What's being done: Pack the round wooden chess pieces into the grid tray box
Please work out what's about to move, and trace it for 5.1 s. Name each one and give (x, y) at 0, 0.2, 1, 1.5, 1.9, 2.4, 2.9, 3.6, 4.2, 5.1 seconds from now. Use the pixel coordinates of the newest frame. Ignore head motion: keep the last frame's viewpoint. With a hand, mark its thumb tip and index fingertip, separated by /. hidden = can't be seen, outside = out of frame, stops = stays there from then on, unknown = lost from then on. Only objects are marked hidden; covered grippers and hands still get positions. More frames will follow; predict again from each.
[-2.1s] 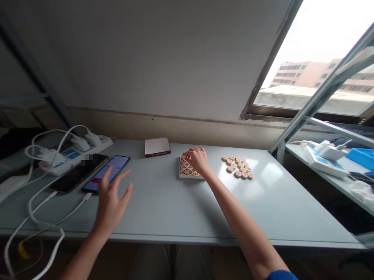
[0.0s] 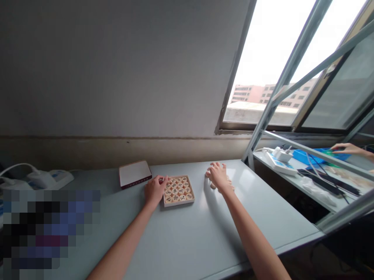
round wooden chess piece: (208, 175) (207, 174) (174, 179) stops
round wooden chess piece: hidden hidden hidden hidden hidden (193, 173) (180, 179) stops
round wooden chess piece: hidden hidden hidden hidden hidden hidden hidden (211, 183) (186, 178) (186, 178)
right hand: (209, 171)/(208, 173) (209, 172)/(208, 175) (175, 179)/(173, 177) (176, 181)/(173, 177) unknown

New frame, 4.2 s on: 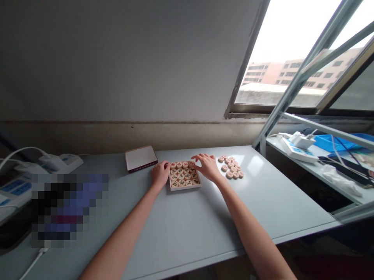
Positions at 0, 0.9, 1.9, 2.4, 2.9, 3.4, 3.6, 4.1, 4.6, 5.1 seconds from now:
round wooden chess piece: hidden (221, 160) (175, 170) stops
round wooden chess piece: hidden hidden hidden hidden hidden (214, 158) (191, 163) (180, 169) stops
right hand: (193, 164)/(192, 160) (221, 159)/(221, 158) (179, 172)/(178, 169) (179, 172)/(178, 171) (200, 158)/(198, 156) (212, 157)/(211, 158) (192, 163)/(191, 161) (181, 171)/(178, 167) (184, 170)/(186, 171) (224, 166)/(224, 165)

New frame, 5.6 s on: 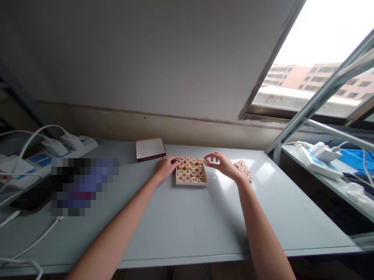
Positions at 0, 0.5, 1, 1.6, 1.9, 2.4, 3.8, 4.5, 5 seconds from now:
round wooden chess piece: (206, 160) (196, 164) stops
round wooden chess piece: hidden (238, 178) (237, 176) (201, 166) stops
round wooden chess piece: hidden hidden hidden hidden hidden (234, 166) (181, 170) stops
left hand: (177, 161)/(178, 157) (177, 161)/(179, 157) (177, 161)/(179, 157) (177, 161)/(179, 157) (177, 161)/(179, 157) (177, 161)/(178, 157) (183, 169)/(173, 173) (178, 165)/(172, 173) (177, 167)/(173, 174)
right hand: (207, 163)/(205, 161) (196, 167)/(195, 162) (237, 176)/(234, 176) (200, 167)/(196, 162) (204, 165)/(202, 160) (234, 165)/(233, 164) (211, 161)/(208, 155) (190, 172)/(188, 169) (191, 170)/(192, 167)

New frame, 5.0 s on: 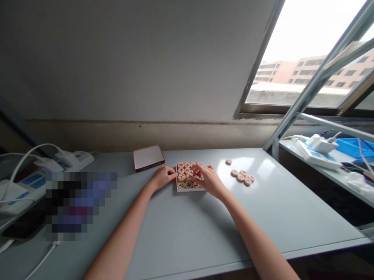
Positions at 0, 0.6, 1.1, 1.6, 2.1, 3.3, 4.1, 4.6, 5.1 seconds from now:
round wooden chess piece: (228, 162) (228, 163) (227, 164) (213, 167) (206, 168) (195, 177) stops
round wooden chess piece: hidden hidden hidden hidden hidden (231, 174) (203, 176) stops
right hand: (191, 176)/(192, 172) (210, 165)/(209, 162) (229, 165)/(226, 165) (216, 168)/(216, 167) (206, 171)/(206, 166) (233, 174)/(229, 170) (204, 178)/(202, 175) (208, 175)/(206, 171) (223, 169)/(225, 162)

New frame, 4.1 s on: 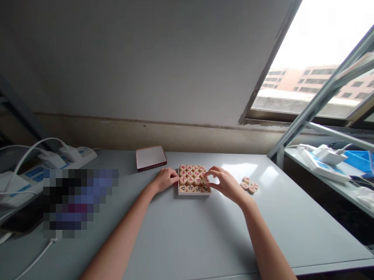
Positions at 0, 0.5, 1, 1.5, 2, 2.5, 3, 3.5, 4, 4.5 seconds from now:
round wooden chess piece: hidden hidden hidden (214, 174) (199, 177) (184, 186) stops
round wooden chess piece: hidden hidden hidden hidden (226, 182) (226, 182) (225, 182) (200, 180) (192, 187) (191, 187)
right hand: (207, 182)/(204, 178) (211, 179)/(209, 175) (226, 173)/(228, 166) (219, 177)/(209, 172) (197, 181)/(193, 176) (187, 190)/(180, 182) (225, 179)/(226, 177) (204, 180)/(199, 177) (196, 188)/(195, 187) (194, 188)/(190, 188)

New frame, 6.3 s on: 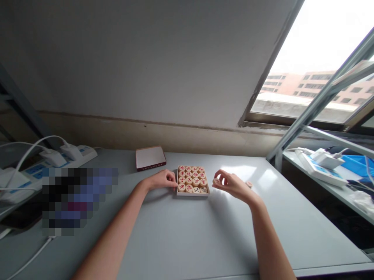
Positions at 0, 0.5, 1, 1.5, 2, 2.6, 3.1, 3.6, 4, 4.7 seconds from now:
cardboard box lid with red sides: (151, 158) (151, 158) (151, 158) (151, 158) (151, 158) (151, 158) (151, 158) (151, 158) (175, 151) (194, 173)
round wooden chess piece: (217, 183) (199, 188) (197, 190) (197, 189) (197, 189) (197, 189) (197, 189) (197, 189) (197, 189) hidden
round wooden chess piece: (250, 184) (250, 184) (250, 184) (231, 184) (211, 183) (206, 188) (205, 188) (205, 189) (205, 189) hidden
left hand: (178, 185)/(174, 190) (179, 186)/(176, 190) (180, 186)/(176, 190) (180, 186)/(175, 189) (180, 186)/(176, 189) (180, 187)/(176, 189) (179, 187)/(175, 189) (165, 165)/(160, 155) (166, 156)/(170, 157) (182, 162)/(179, 151)
right hand: (213, 184)/(215, 184) (199, 192)/(198, 189) (201, 189)/(201, 190) (240, 183)/(247, 183) (209, 185)/(210, 183) (206, 192)/(204, 187) (207, 189)/(203, 187) (207, 184)/(204, 185) (208, 174)/(205, 166) (207, 167)/(204, 170)

